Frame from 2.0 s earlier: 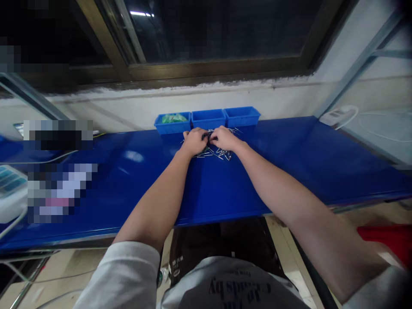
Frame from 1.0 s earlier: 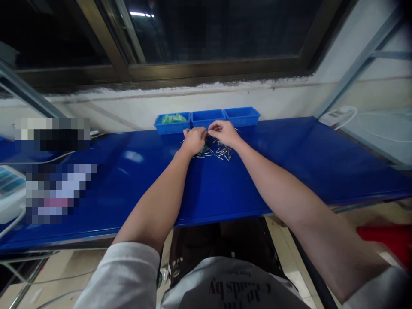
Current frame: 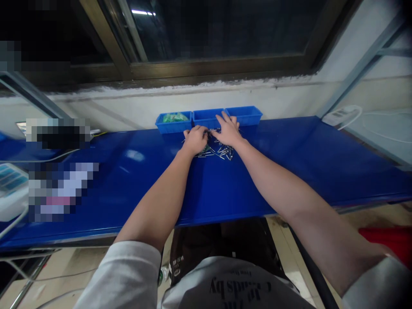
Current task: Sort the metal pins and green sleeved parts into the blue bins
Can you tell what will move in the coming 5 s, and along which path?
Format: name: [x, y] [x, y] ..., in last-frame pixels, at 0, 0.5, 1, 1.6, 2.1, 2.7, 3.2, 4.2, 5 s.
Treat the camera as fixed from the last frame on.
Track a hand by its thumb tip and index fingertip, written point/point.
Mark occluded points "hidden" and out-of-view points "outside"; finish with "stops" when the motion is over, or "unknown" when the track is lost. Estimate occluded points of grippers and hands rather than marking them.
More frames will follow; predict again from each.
right hand: [212, 131]/[214, 118] [213, 142]/[213, 141] [213, 140]/[213, 142] [209, 131]/[211, 129] [210, 128]/[214, 127] [213, 133]/[209, 121] [214, 133]/[215, 115] [214, 141]/[215, 141] [210, 133]/[210, 134]

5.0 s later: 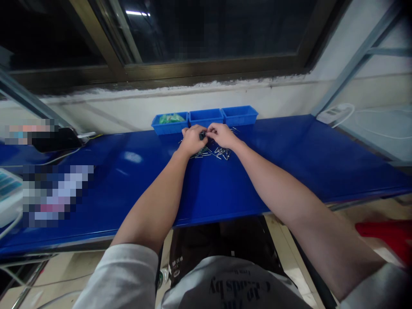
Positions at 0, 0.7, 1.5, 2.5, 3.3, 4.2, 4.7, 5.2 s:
left hand: [206, 137]/[209, 132] [205, 131]/[207, 129] [203, 134]/[207, 130] [205, 136]/[207, 135] [208, 137]/[209, 133] [205, 132]/[207, 132] [203, 132]/[202, 124] [205, 136]/[205, 133]
right hand: [206, 134]/[206, 135] [208, 117]/[208, 127] [212, 135]/[210, 116] [210, 140]/[210, 140] [209, 135]/[211, 138] [205, 117]/[206, 130] [205, 131]/[209, 117] [210, 132]/[212, 115]

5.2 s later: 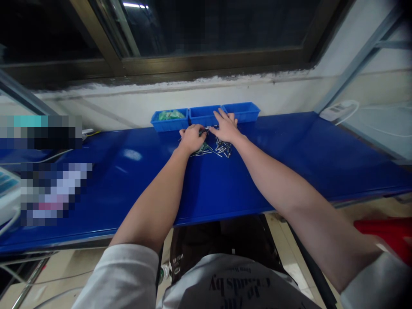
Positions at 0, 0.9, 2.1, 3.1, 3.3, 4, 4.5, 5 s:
right hand: [210, 129]/[213, 112] [218, 136]/[214, 136] [210, 126]/[209, 124] [232, 121]/[235, 110] [230, 124]/[233, 109] [208, 138]/[206, 134] [209, 137]/[207, 136] [213, 135]/[212, 137]

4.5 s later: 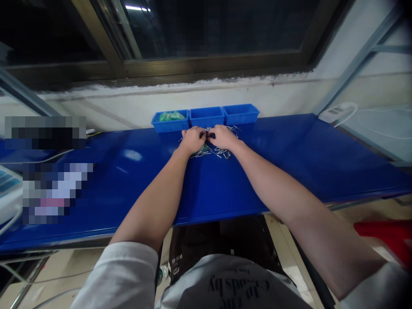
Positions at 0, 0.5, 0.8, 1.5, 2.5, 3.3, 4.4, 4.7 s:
left hand: [204, 136]/[206, 136] [204, 136]/[206, 136] [205, 136]/[207, 135] [205, 128]/[206, 127] [205, 134]/[206, 131] stops
right hand: [209, 138]/[208, 138] [213, 136]/[212, 138] [212, 136]/[212, 136] [208, 125]/[208, 126] [212, 129]/[213, 116] [213, 137]/[209, 139] [208, 126]/[208, 127] [208, 126]/[208, 127]

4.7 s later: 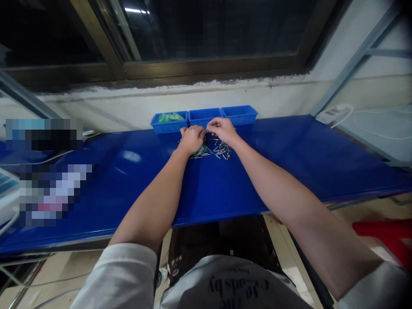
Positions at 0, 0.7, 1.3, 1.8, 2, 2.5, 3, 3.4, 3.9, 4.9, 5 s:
right hand: [207, 128]/[207, 128] [224, 127]/[223, 121] [229, 123]/[232, 112] [225, 127]/[230, 113] [224, 126]/[230, 113] [210, 136]/[209, 130] [207, 139]/[206, 139] [207, 139]/[206, 129] [209, 137]/[207, 132] [207, 127]/[209, 133] [206, 126]/[209, 134]

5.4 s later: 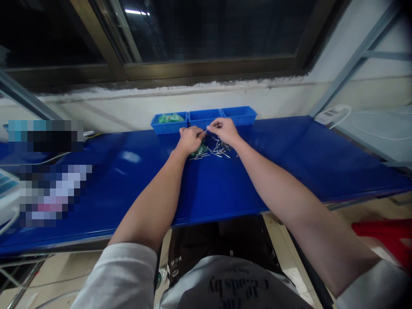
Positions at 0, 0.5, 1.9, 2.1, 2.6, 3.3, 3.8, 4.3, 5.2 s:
left hand: [204, 133]/[205, 138] [206, 132]/[206, 130] [205, 142]/[208, 139] [205, 143]/[207, 141] [205, 143]/[206, 139] [205, 143]/[208, 139] [207, 137]/[207, 132] [204, 132]/[205, 136] [203, 136]/[205, 137]
right hand: [206, 127]/[209, 129] [211, 124]/[210, 125] [208, 140]/[206, 140] [209, 139]/[207, 141] [210, 138]/[205, 138] [211, 137]/[211, 138] [210, 129]/[211, 135] [208, 129]/[209, 129] [228, 121]/[232, 108]

